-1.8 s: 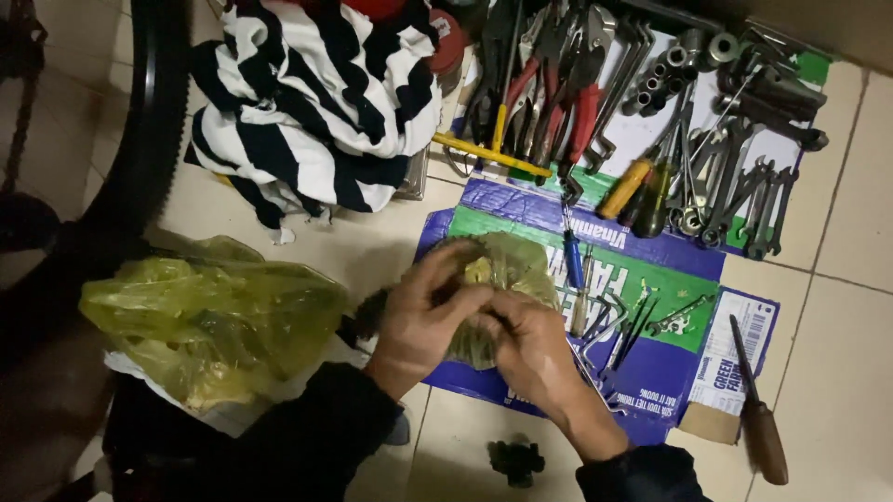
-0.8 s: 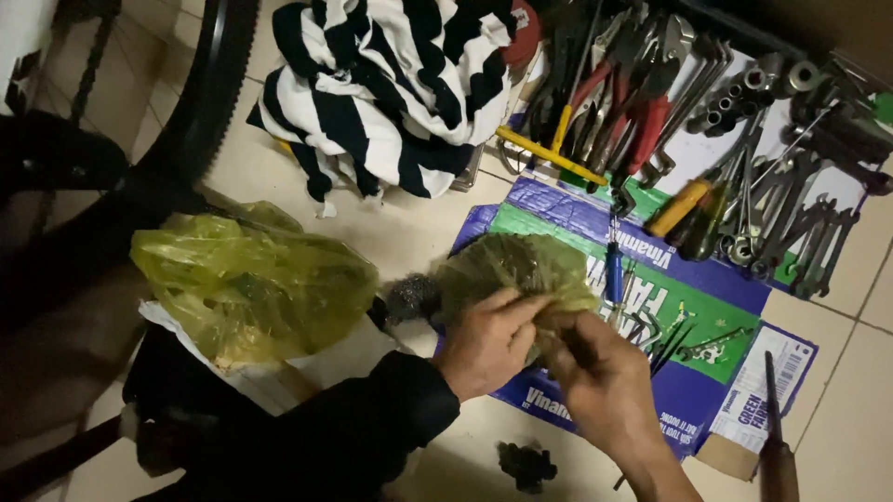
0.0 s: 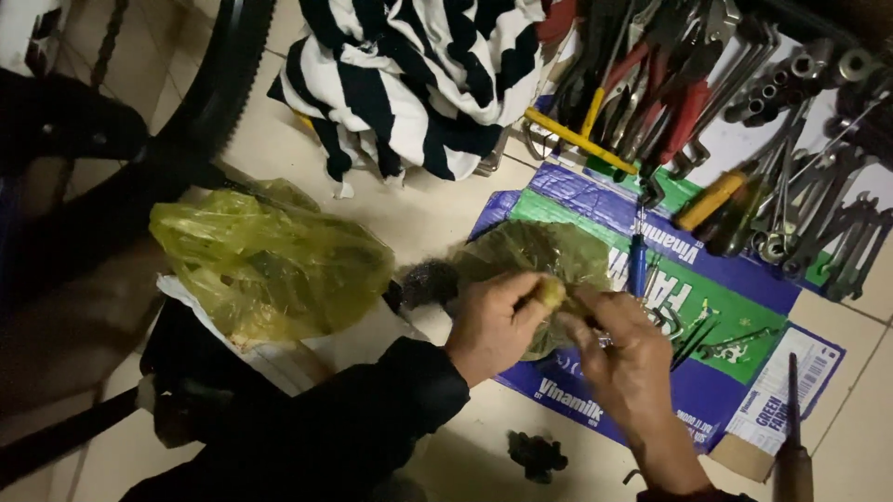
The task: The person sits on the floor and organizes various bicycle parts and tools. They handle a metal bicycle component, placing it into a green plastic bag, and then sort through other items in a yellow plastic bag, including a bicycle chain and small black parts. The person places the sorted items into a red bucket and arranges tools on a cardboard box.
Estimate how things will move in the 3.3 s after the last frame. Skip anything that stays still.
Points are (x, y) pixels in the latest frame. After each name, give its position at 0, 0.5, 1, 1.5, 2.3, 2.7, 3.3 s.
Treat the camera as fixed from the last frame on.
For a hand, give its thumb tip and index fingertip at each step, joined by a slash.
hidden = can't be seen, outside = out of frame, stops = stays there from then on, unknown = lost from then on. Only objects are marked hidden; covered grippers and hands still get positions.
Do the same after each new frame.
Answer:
left hand: (549, 298)/(557, 286) (547, 279)/(527, 270) (543, 318)/(554, 274) (540, 315)/(546, 269) (550, 318)/(549, 303) (549, 305)/(540, 310) (535, 310)/(535, 309)
right hand: (564, 322)/(572, 290) (542, 310)/(551, 303) (567, 296)/(565, 285) (557, 320)/(551, 289) (552, 311)/(546, 304) (557, 315)/(551, 306) (565, 299)/(567, 295)

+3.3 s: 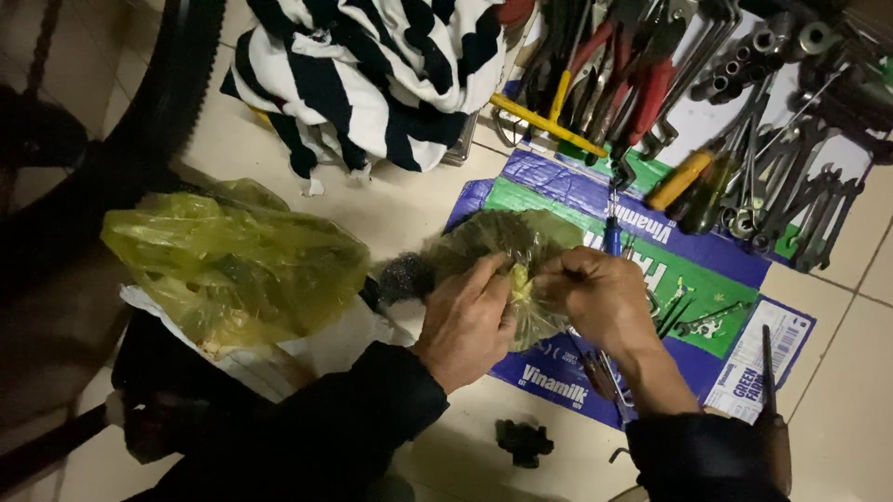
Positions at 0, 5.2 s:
knotted green plastic bag of parts: (505, 265) outside
left hand: (506, 301)/(506, 300) outside

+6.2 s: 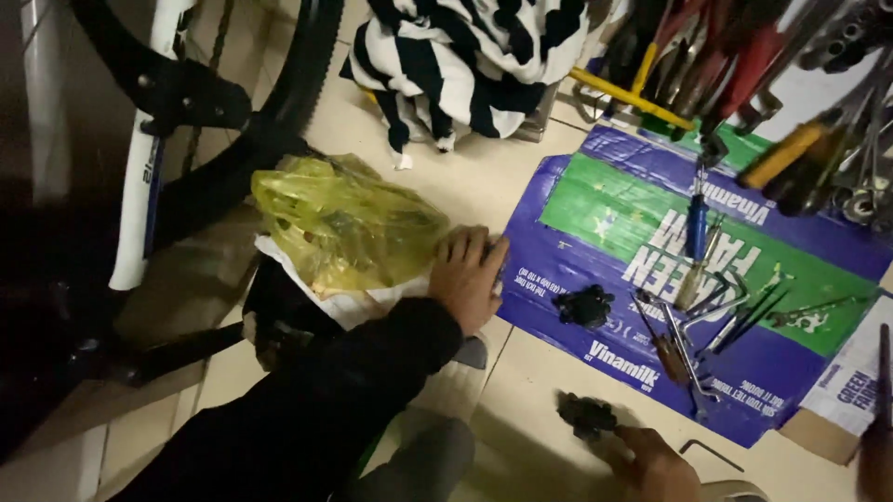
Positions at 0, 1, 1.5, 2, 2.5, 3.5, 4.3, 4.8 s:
yellow plastic bag: (349, 227) (349, 227) (349, 227) (349, 227) (349, 227) (349, 227) (368, 237) (350, 223)
steel wool scrubber: (470, 251) (489, 223) (555, 173) (580, 150) (549, 88) hidden hidden hidden
black and white striped cloth: (467, 63) (467, 63) (467, 63) outside outside (464, 75) stops
left hand: (496, 290)/(503, 236) (502, 214)/(507, 205) (540, 143)/(537, 156) (472, 10)/(474, 33) outside/(463, 48) (439, 151)/(429, 117) (340, 212)/(318, 199) (312, 224)/(309, 212)
right hand: (606, 452)/(614, 436) (597, 275)/(596, 262) (546, 190)/(571, 153) (575, 165)/(604, 154) (535, 116)/(575, 91) (592, 334)/(599, 314) (694, 496)/(706, 476) (683, 489)/(693, 473)

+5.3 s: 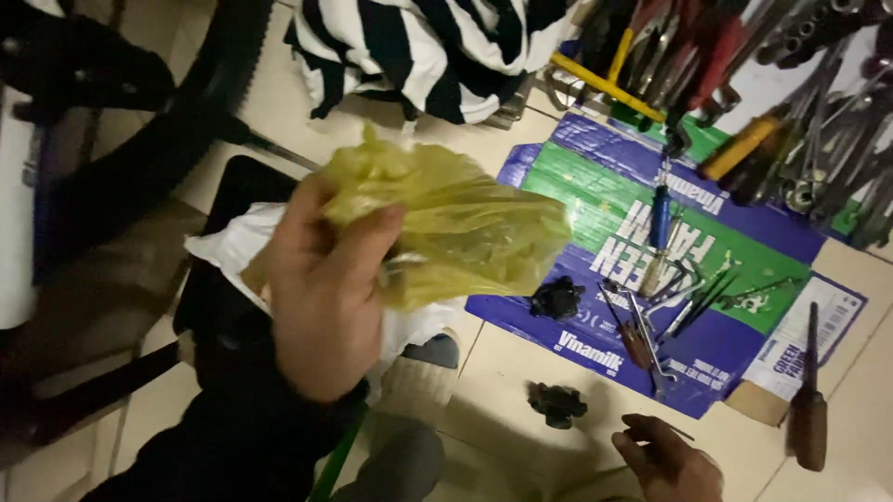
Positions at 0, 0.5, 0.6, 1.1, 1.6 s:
yellow plastic bag: (444, 223) (487, 181) (472, 181) (452, 151) (442, 164)
left hand: (388, 218)/(390, 183) (420, 178)/(417, 149) (408, 178)/(403, 140) (406, 178)/(408, 162) (404, 181)/(404, 162)
right hand: (618, 444)/(627, 431) (606, 331)/(601, 320) (582, 283)/(581, 267) (545, 227)/(540, 213) (575, 233)/(568, 215)

